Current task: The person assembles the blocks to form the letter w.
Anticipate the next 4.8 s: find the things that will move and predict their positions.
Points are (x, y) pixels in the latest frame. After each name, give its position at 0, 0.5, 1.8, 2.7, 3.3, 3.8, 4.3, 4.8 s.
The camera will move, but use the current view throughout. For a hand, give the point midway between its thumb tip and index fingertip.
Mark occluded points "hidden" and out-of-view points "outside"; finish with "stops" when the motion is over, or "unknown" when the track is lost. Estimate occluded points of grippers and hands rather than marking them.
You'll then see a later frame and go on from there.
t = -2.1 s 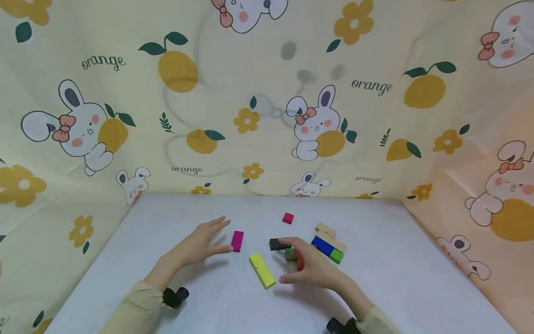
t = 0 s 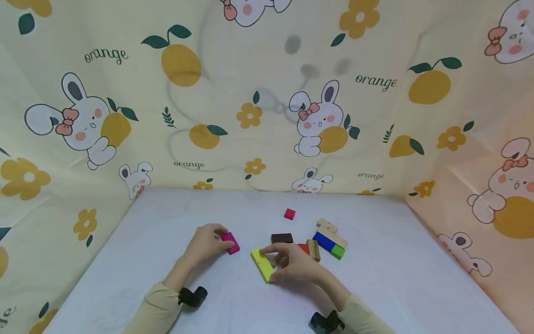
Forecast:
long yellow block: (263, 265) (250, 275) (245, 273) stops
right hand: (270, 264) (257, 273) (251, 272) (250, 272) (251, 272) (274, 257) (299, 246) (298, 245)

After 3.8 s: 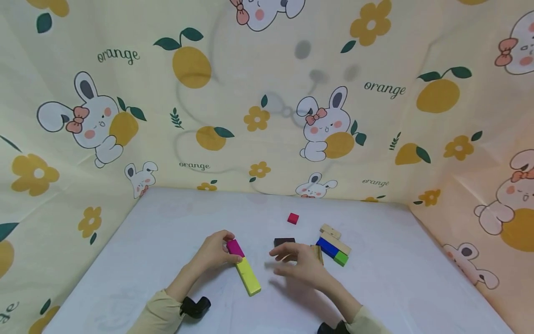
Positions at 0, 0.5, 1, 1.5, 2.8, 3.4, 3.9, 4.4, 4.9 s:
dark green square block: (295, 255) (295, 255) (295, 255) (294, 256) (274, 290) (268, 293) stops
right hand: (277, 261) (302, 251) (302, 250) (300, 252) (280, 286) (273, 288) stops

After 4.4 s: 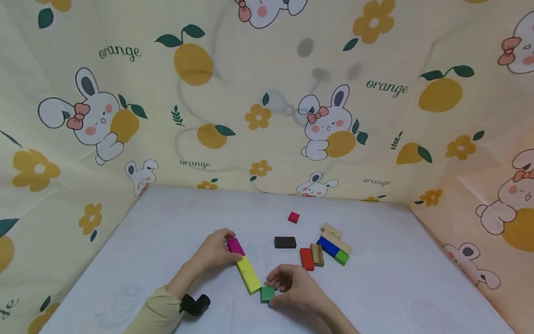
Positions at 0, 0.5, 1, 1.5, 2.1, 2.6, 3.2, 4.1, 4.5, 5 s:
dark brown rectangular block: (285, 242) (285, 242) (285, 242) (285, 242) (285, 242) (285, 242) (285, 242) (285, 243) (280, 252) (280, 252)
right hand: (272, 289) (272, 290) (271, 291) (272, 292) (275, 282) (298, 246) (295, 239) (297, 241) (293, 244) (287, 247)

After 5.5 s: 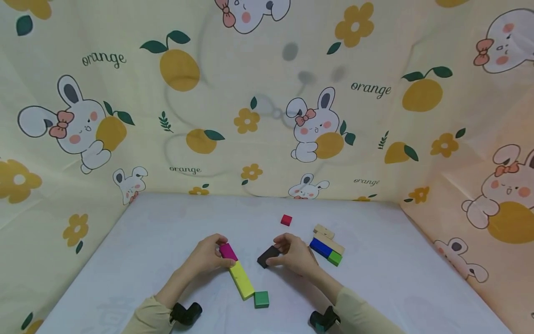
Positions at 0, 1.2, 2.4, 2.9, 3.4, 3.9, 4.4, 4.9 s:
dark brown rectangular block: (268, 257) (273, 274) (272, 281) stops
right hand: (275, 251) (277, 266) (277, 271) (277, 272) (277, 272) (286, 257) (307, 267) (305, 268)

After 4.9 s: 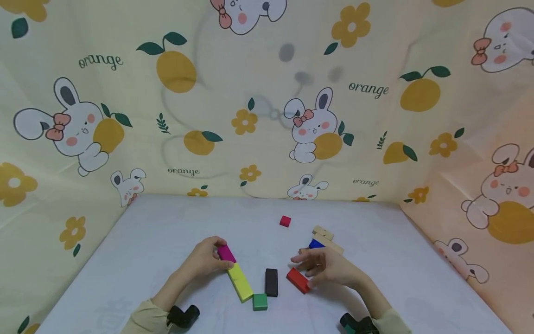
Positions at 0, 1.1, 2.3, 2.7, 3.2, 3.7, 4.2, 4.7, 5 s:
red rectangular block: (298, 280) (298, 282) (296, 274) (294, 271) (285, 262) (277, 258) (272, 259) stops
right hand: (304, 270) (302, 277) (301, 268) (300, 264) (291, 254) (285, 251) (280, 252) stops

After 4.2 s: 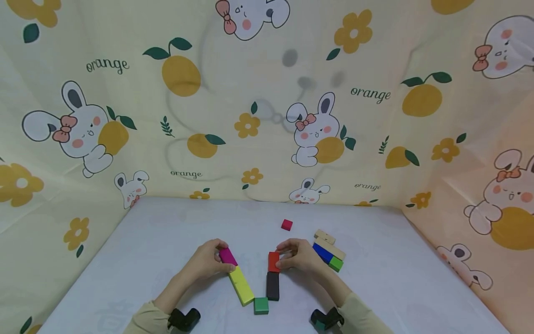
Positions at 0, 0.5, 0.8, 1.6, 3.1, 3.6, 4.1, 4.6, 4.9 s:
right hand: (281, 255) (281, 256) (281, 256) (280, 255) (282, 253) (282, 254) (283, 247) (291, 225) (295, 219)

